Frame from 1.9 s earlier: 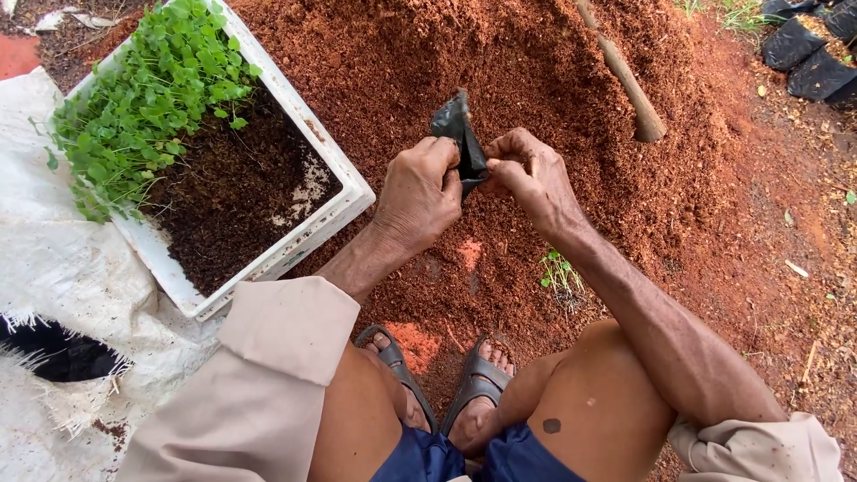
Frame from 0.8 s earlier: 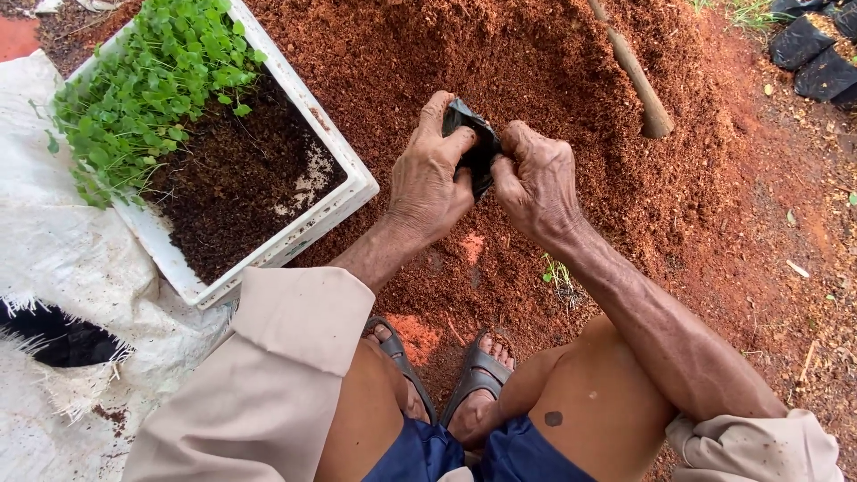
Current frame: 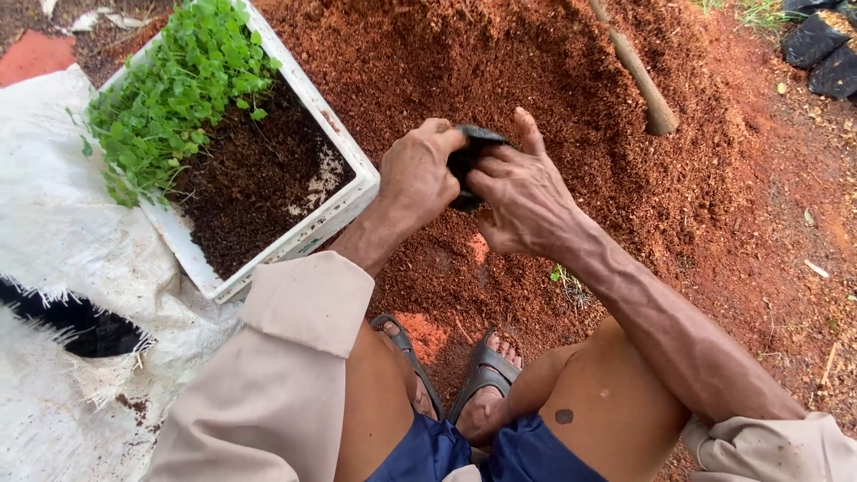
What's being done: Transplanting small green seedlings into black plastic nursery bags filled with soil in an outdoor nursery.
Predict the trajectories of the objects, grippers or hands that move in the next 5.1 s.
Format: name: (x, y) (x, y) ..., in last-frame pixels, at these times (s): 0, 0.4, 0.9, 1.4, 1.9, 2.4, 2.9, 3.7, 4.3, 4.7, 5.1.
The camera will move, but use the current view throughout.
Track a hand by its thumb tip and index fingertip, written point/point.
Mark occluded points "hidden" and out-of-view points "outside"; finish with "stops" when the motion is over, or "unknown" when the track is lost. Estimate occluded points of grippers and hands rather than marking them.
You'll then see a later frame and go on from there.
black plastic nursery bag: (471, 163) (501, 131) (505, 141) (503, 93) (435, 203) (440, 207) (439, 196) (428, 202) stops
left hand: (436, 167)/(460, 152) (460, 167)/(496, 135) (464, 137)/(486, 123) (463, 95)/(475, 71) (414, 195)/(433, 194) (422, 205)/(436, 198) (420, 199)/(436, 190) (416, 210)/(424, 196) stops
right hand: (491, 200)/(480, 183) (494, 201)/(485, 171) (519, 190)/(503, 158) (579, 145)/(560, 86) (494, 81)/(491, 66) (447, 115)/(460, 92) (468, 177)/(468, 163) (437, 200)/(426, 189) (463, 200)/(455, 187) (458, 199)/(444, 190) (441, 201)/(423, 193)

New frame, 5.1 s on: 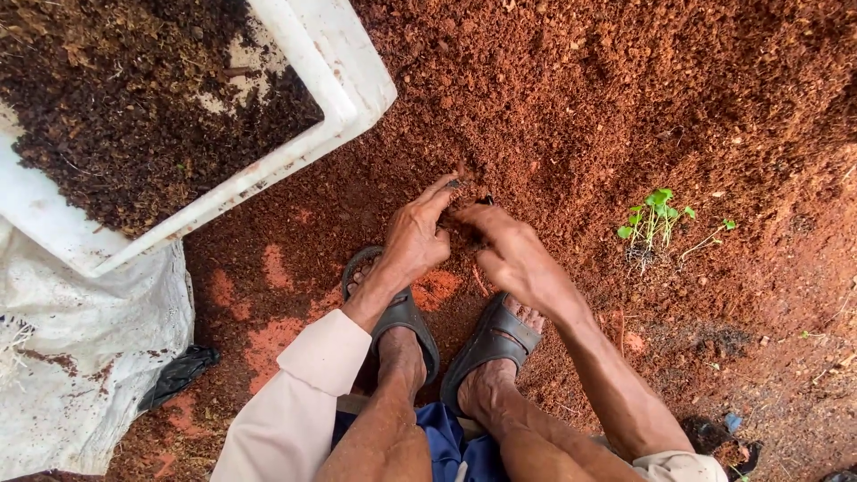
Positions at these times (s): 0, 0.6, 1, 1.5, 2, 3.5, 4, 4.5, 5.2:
black plastic nursery bag: (466, 221) (416, 201) (370, 188) (344, 187) (415, 213) (463, 229) (473, 220) (473, 215) (476, 208)
left hand: (435, 232)/(454, 201) (394, 223)/(412, 178) (339, 217)/(351, 161) (312, 218)/(321, 159) (390, 233)/(413, 189) (443, 239)/(469, 207) (446, 224)/(469, 199) (447, 223)/(467, 189) (451, 229)/(469, 200)
right hand: (485, 260)/(455, 211) (504, 277)/(481, 268) (490, 249)/(459, 236) (436, 200)/(430, 173) (521, 114)/(500, 91) (523, 161)/(521, 159) (582, 126)/(580, 102) (499, 228)/(484, 190) (490, 236)/(463, 218)

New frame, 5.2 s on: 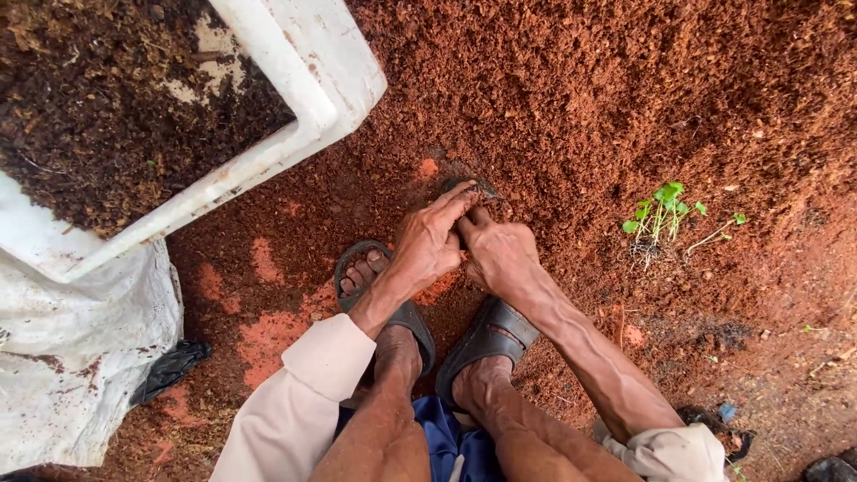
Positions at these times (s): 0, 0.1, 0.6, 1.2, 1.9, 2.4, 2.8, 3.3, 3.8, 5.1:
small two-leaf green seedling: (720, 230) (720, 230) (720, 230) (720, 230) (720, 230) (720, 230) (720, 230) (720, 230) (726, 239) (546, 162)
left hand: (449, 231)/(470, 200) (448, 229)/(469, 202) (390, 228)/(399, 195) (454, 216)/(466, 171) (453, 200)/(459, 183) (459, 212)/(455, 167) (455, 207)/(451, 163) (456, 205)/(447, 159) (458, 201)/(462, 156) (458, 194)/(468, 163)
right hand: (491, 238)/(463, 218) (491, 234)/(467, 215) (556, 198)/(556, 149) (521, 233)/(509, 190) (521, 204)/(515, 197) (525, 201)/(506, 172) (498, 249)/(482, 218) (520, 266)/(502, 224) (683, 277)/(692, 248) (592, 196)/(581, 149)

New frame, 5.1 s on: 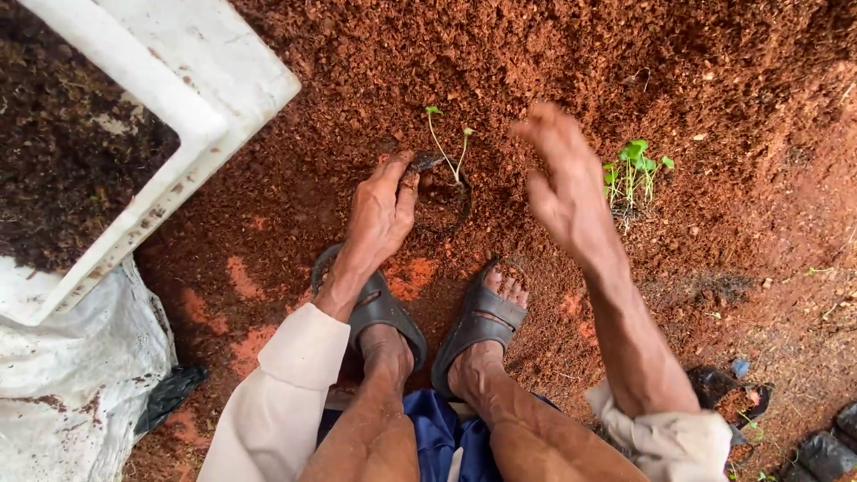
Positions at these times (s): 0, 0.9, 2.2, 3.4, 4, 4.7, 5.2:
small two-leaf green seedling: (450, 145) (450, 145) (450, 145) (469, 204) (484, 199) (432, 182) (424, 194)
left hand: (409, 189)/(416, 157) (457, 176)/(428, 146) (411, 211)/(395, 192) (436, 210)/(449, 184) (453, 202)/(465, 187) (430, 199)/(436, 186) (414, 201)/(419, 175)
right hand: (535, 171)/(514, 126) (524, 180)/(518, 155) (484, 230)/(452, 201) (506, 230)/(502, 199) (510, 229)/(504, 194) (493, 235)/(476, 194) (475, 237)/(446, 209)

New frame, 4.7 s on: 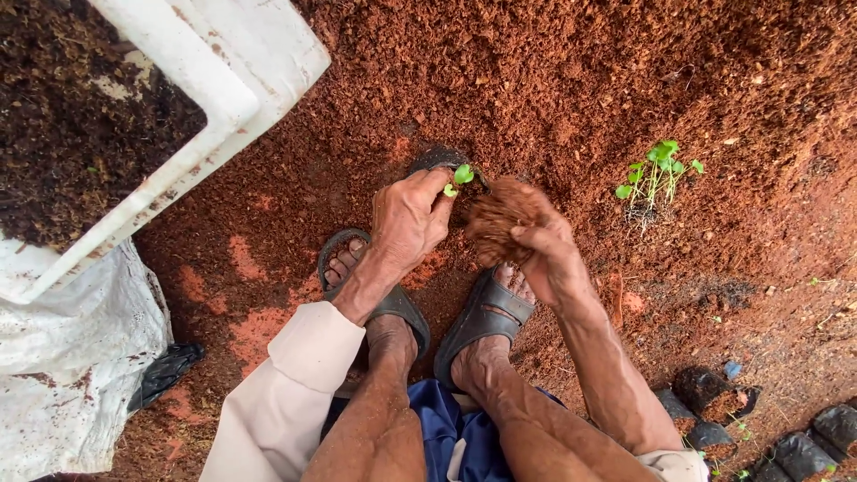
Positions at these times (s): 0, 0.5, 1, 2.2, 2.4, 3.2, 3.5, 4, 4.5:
small two-leaf green seedling: (458, 182) (449, 194) (461, 221) (461, 221) (461, 221) (461, 231) (458, 217) (447, 233) (425, 254)
left hand: (447, 194)/(454, 182) (431, 197)/(439, 170) (434, 212)/(408, 170) (439, 173)/(448, 171) (430, 183)/(445, 170) (461, 221)/(465, 189) (457, 204)/(458, 183) (438, 205)/(444, 166) (434, 225)/(405, 191)
right hand: (512, 239)/(496, 193) (491, 238)/(462, 206) (493, 239)/(460, 220) (517, 221)/(475, 202) (515, 222)/(475, 204) (552, 206)/(525, 188) (531, 220)/(516, 176) (528, 239)/(514, 214) (509, 237)/(485, 200)

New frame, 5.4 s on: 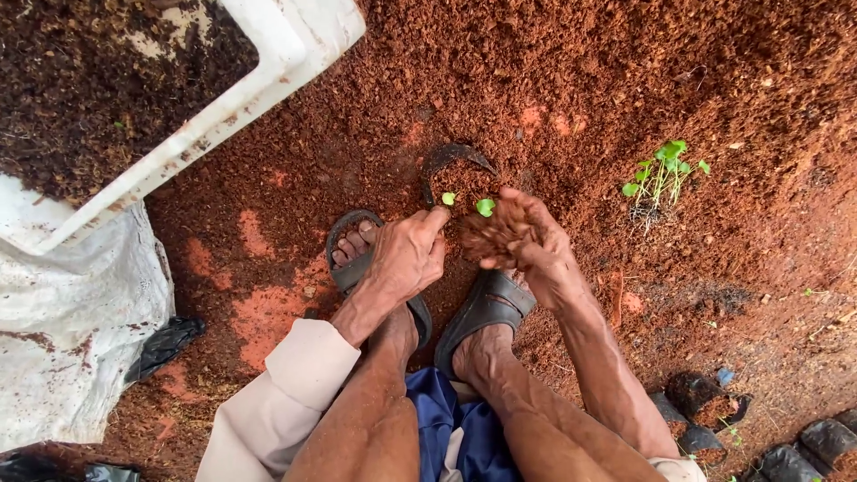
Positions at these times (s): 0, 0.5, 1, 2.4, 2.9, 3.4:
black plastic nursery bag: (459, 186) (457, 189) (460, 190) (598, 347) (651, 383) (661, 372)
small two-leaf green seedling: (467, 205) (467, 205) (467, 205) (725, 455) (735, 480) (721, 440)
left hand: (435, 236)/(447, 213) (422, 214)/(430, 187) (424, 218)/(431, 196) (393, 155)/(391, 137) unknown
right hand: (509, 250)/(498, 199) (513, 232)/(475, 193) (519, 220)/(505, 172) (617, 388)/(619, 358) (639, 408)/(636, 390) (643, 374)/(637, 367)

